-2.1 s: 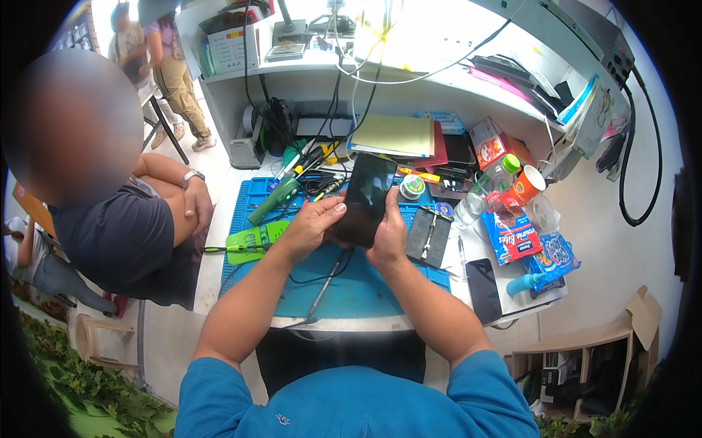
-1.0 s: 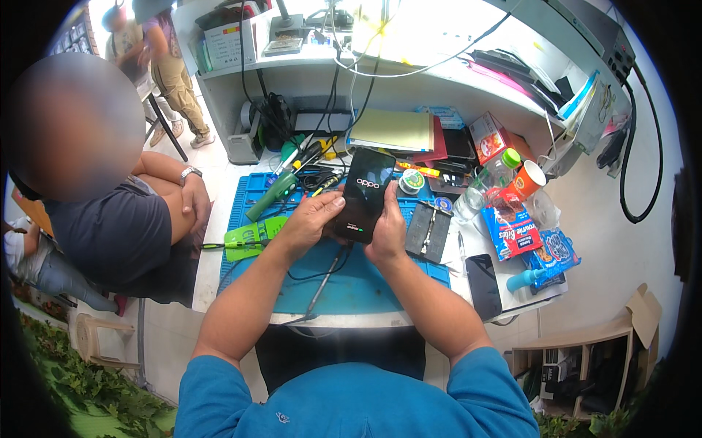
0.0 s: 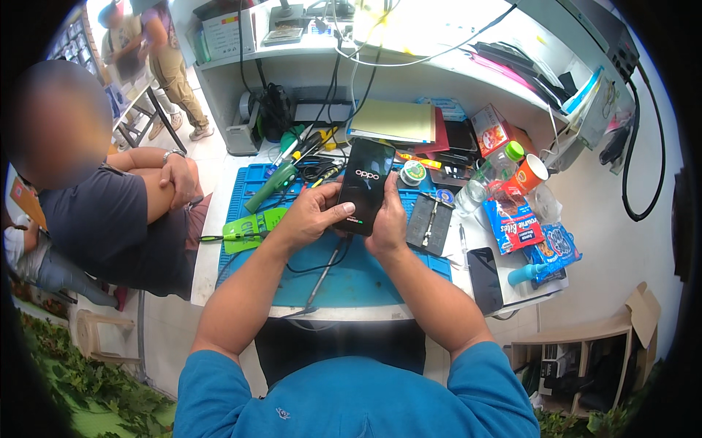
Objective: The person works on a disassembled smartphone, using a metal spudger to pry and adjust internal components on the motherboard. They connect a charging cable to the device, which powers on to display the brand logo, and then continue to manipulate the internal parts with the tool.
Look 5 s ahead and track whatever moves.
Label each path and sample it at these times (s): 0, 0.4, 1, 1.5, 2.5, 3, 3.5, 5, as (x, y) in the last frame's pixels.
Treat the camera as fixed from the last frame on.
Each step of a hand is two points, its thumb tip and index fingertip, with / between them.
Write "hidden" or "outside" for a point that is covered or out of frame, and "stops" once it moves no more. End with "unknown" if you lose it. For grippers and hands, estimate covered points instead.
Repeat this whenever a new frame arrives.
black OPPO smartphone: (363, 187) (364, 187) (364, 187) (364, 187) (364, 189) (364, 189) (364, 188) (350, 172)
left hand: (354, 205)/(359, 195) (345, 192)/(359, 195) (342, 188)/(359, 195) (342, 188)/(359, 193) (344, 188)/(359, 197) (344, 189)/(358, 198) (344, 190)/(356, 201) (341, 187)/(348, 185)
right hand: (396, 172)/(351, 173) (395, 173)/(350, 173) (396, 174)/(353, 172) (395, 173)/(352, 173) (396, 174)/(351, 174) (398, 175)/(351, 175) (396, 175)/(350, 175) (463, 188)/(430, 186)

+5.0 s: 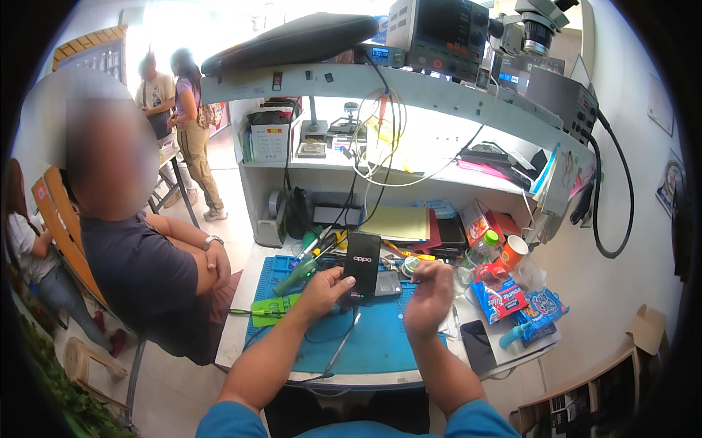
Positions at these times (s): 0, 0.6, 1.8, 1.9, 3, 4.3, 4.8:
right hand: (448, 273)/(424, 274) outside (372, 289)/(364, 280) (372, 289)/(363, 280) (367, 293)/(360, 282) (367, 292)/(359, 281) (348, 308)/(346, 315)

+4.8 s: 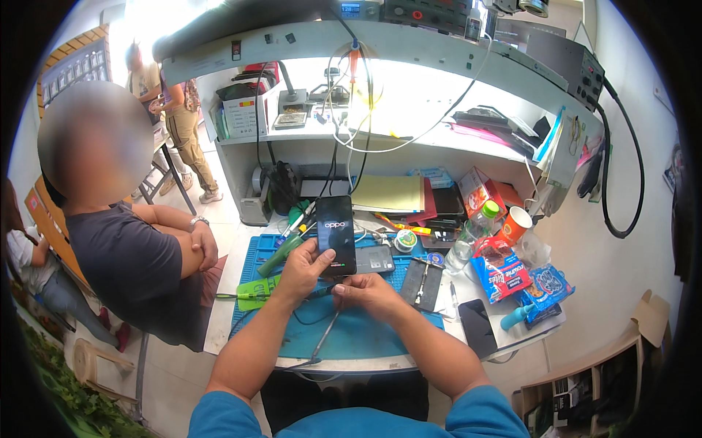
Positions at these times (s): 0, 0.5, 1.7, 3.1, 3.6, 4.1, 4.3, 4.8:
black OPPO smartphone: (336, 235) (335, 234) (348, 247) stops
left hand: (333, 250)/(337, 245) (332, 248)/(336, 242) (339, 256)/(347, 252) stops
right hand: (337, 287)/(335, 295) (340, 287)/(340, 291) (373, 254)/(362, 255) stops

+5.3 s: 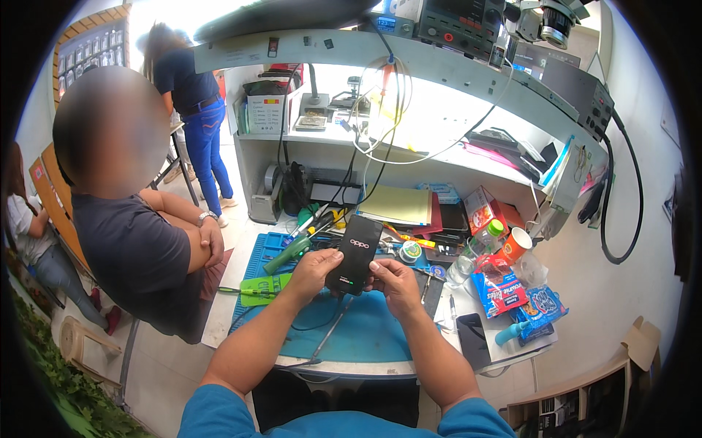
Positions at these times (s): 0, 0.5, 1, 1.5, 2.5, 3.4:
black OPPO smartphone: (354, 254) (355, 256) (355, 255) (354, 255) (364, 269) (363, 273)
left hand: (339, 253)/(352, 262) (340, 254)/(353, 263) (340, 254)/(350, 262) (340, 252)/(352, 261) (352, 268)/(351, 278) (353, 271)/(353, 283)
right hand: (375, 263)/(367, 266) (375, 263)/(368, 266) (375, 264)/(368, 265) (374, 263)/(368, 266) (386, 253)/(388, 244) (396, 246)/(392, 254)

